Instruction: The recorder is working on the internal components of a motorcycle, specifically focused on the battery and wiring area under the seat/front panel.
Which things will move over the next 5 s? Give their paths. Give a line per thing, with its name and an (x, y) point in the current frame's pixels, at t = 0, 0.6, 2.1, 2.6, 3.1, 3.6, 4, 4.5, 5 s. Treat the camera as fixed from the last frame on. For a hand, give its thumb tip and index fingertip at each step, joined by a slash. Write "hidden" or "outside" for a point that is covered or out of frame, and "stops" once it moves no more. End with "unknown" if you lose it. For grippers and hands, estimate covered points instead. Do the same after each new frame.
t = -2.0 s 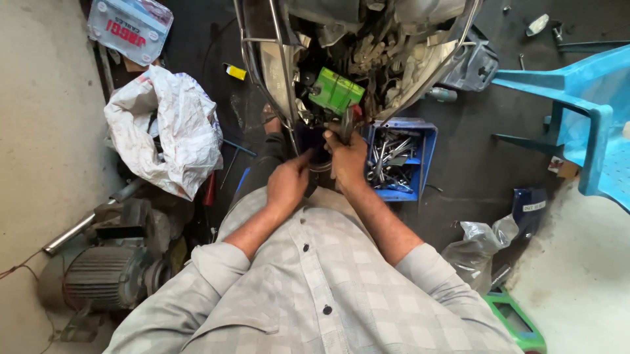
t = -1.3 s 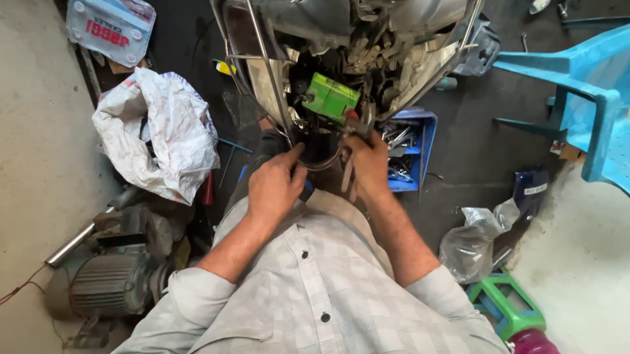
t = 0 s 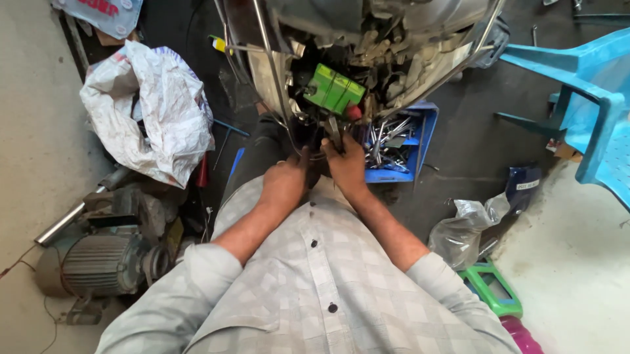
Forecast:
pliers with reddish handles: (337, 141) (320, 148) (325, 138) (323, 131) (327, 132) (332, 136) (330, 137) (335, 140) (338, 138)
left hand: (308, 175)/(306, 149) (306, 165)/(308, 142) (311, 169)/(317, 147) (312, 129)/(309, 128) (319, 117)/(315, 122) (323, 118)/(325, 122) (320, 124)/(322, 124) stops

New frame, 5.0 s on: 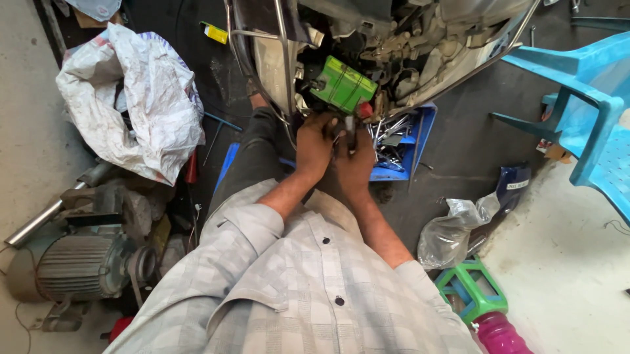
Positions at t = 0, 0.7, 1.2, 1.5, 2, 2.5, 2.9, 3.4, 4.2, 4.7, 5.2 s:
pliers with reddish handles: (350, 136) (349, 136) (363, 125) (364, 123) (363, 127) (369, 117) (368, 111) (362, 149) (359, 169) (349, 138) (352, 143)
left hand: (333, 122)/(335, 116) (322, 137)/(329, 114) (331, 131)/(332, 109) (337, 132)/(332, 112) (329, 114)/(332, 118) (333, 115)/(336, 116) (339, 117)/(340, 115) (324, 127)/(331, 126) (338, 118)/(339, 122) (338, 116)/(344, 122) (326, 112)/(327, 113)
right hand: (342, 134)/(346, 135) (344, 139)/(351, 134) (350, 129)/(353, 117) (350, 121)/(360, 103) (353, 123)/(360, 116) (354, 115)/(360, 109) (350, 111)/(356, 104) (316, 135)/(320, 119) (340, 166)/(346, 156) (334, 133)/(344, 127) (337, 131)/(354, 123)

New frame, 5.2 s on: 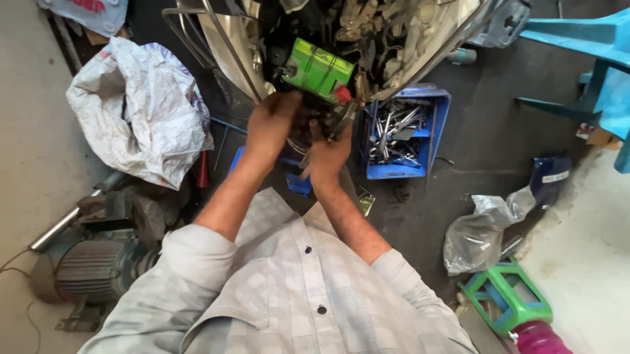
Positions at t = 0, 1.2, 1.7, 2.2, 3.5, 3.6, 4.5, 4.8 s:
pliers with reddish handles: (332, 134) (319, 197) (306, 157) (307, 153) (307, 153) (309, 150) (316, 134) (324, 133)
left hand: (294, 101)/(298, 102) (301, 107)/(303, 100) (302, 100)/(303, 96) (302, 101)/(305, 95) (301, 100)/(308, 94) (302, 99)/(308, 93) (314, 120)/(305, 98) (333, 119)/(311, 98)
right hand: (313, 121)/(333, 112) (322, 208)/(329, 196) (302, 152)/(304, 142) (302, 148)/(304, 150) (299, 143)/(298, 147) (300, 142)/(301, 146) (306, 146)/(325, 137) (305, 153)/(333, 134)

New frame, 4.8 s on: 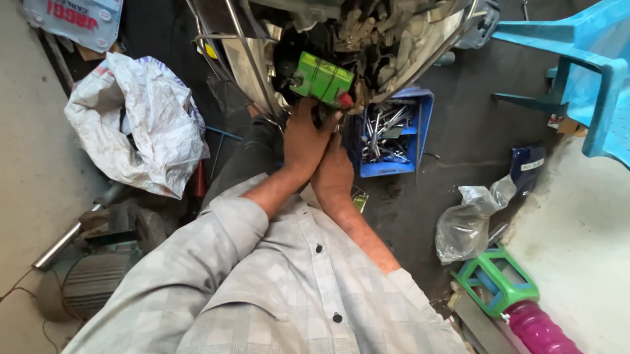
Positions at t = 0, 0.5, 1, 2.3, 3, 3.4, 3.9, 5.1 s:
pliers with reddish handles: (329, 133) (337, 138) (334, 169) (323, 149) (329, 142) (328, 145) (326, 161) (330, 148)
left hand: (340, 119)/(318, 101) (325, 112)/(324, 110) (318, 108)/(321, 108) (308, 108)/(313, 112) (292, 155)/(300, 124) (330, 122)/(324, 117) (327, 120)/(323, 119) (309, 154)/(304, 153)
right hand: (312, 152)/(337, 134) (333, 147)/(347, 136) (330, 169)/(330, 164) (314, 141)/(315, 145) (324, 152)/(343, 136) (319, 152)/(342, 142) (326, 165)/(316, 164) (331, 166)/(343, 158)

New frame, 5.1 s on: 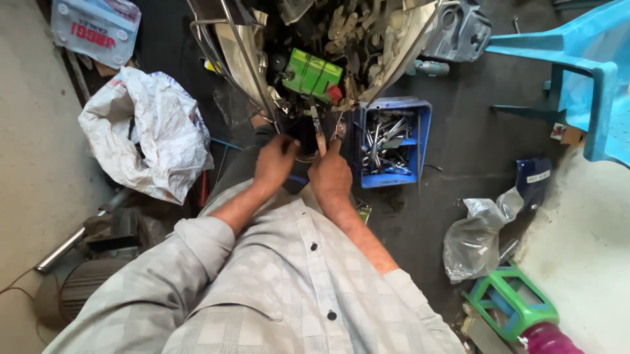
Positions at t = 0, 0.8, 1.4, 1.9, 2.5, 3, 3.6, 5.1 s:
pliers with reddish handles: (320, 138) (346, 180) (312, 150) (305, 140) (303, 139) (309, 139) (315, 138) (310, 144)
left hand: (300, 143)/(296, 144) (307, 104)/(314, 108) (303, 100)/(301, 98) (302, 99)/(299, 98) (304, 97)/(302, 99) (301, 101)/(301, 98) (301, 108)/(303, 105) (308, 108)/(305, 105)
right hand: (321, 154)/(333, 147) (348, 190)/(344, 181) (309, 156)/(304, 149) (303, 146)/(299, 137) (300, 144)/(297, 132) (300, 142)/(298, 147) (312, 151)/(319, 151) (314, 144)/(300, 153)

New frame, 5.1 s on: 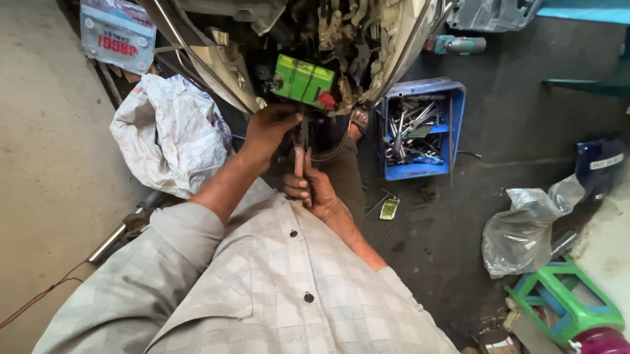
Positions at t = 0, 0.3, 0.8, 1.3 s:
pliers with reddish handles: (302, 155) (302, 153) (301, 155) (330, 184)
left hand: (299, 117)/(298, 112) (296, 116)/(299, 114) (295, 117)/(302, 118) (300, 102)/(284, 88)
right hand: (307, 155)/(292, 165) (298, 151)/(295, 159) (284, 161)/(292, 161) (329, 196)/(329, 193)

